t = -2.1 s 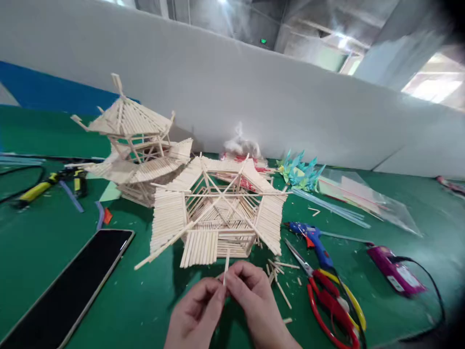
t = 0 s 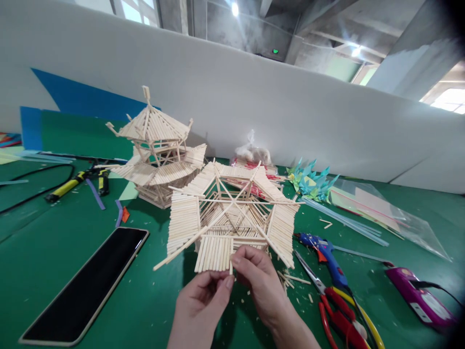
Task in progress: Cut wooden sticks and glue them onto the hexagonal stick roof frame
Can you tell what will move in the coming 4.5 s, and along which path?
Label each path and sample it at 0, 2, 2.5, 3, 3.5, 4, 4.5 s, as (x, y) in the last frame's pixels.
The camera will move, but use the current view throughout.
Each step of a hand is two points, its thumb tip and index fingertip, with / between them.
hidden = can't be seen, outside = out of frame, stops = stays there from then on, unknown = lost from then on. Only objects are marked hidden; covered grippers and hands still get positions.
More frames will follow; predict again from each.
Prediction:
short wooden stick: (232, 260) hidden hidden (246, 300) (245, 298) (252, 297) (263, 312)
red and yellow scissors: (332, 302) (332, 302) (332, 302) (335, 306) (332, 306) (319, 325) outside
blue hot glue gun: (323, 251) (323, 251) (334, 249) (334, 254) stops
right hand: (232, 257)/(238, 272) (349, 283)/(348, 274) (338, 261)/(336, 260) (350, 305)/(344, 292) (352, 336)/(343, 304) unknown

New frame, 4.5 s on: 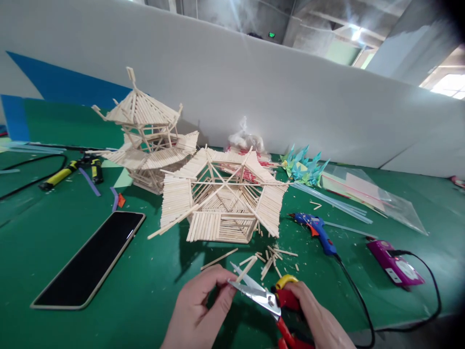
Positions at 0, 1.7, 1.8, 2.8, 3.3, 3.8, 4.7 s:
short wooden stick: (246, 270) hidden hidden (213, 277) (225, 266) (231, 266) (233, 272)
red and yellow scissors: (278, 307) (282, 311) (281, 312) (289, 284) hidden hidden (271, 313)
right hand: (283, 338)/(283, 287) (296, 333)/(290, 316) (296, 334)/(289, 315) (299, 298)/(295, 288) unknown

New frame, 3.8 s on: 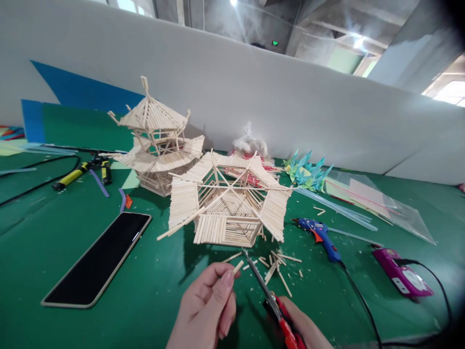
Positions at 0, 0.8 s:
left hand: (232, 267)/(239, 279) (239, 273)/(243, 288)

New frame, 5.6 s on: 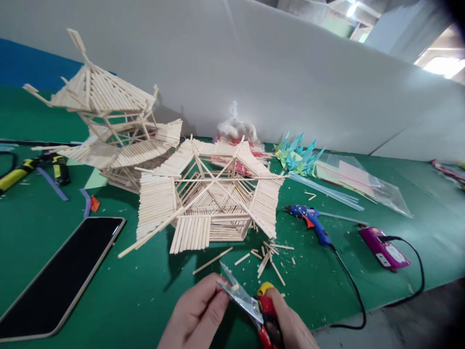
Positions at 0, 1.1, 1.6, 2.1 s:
short wooden stick: (231, 289) (227, 276) hidden hidden
left hand: (233, 290)/(234, 312) (224, 284)/(230, 296) (227, 281)/(233, 281) (207, 262)/(210, 259)

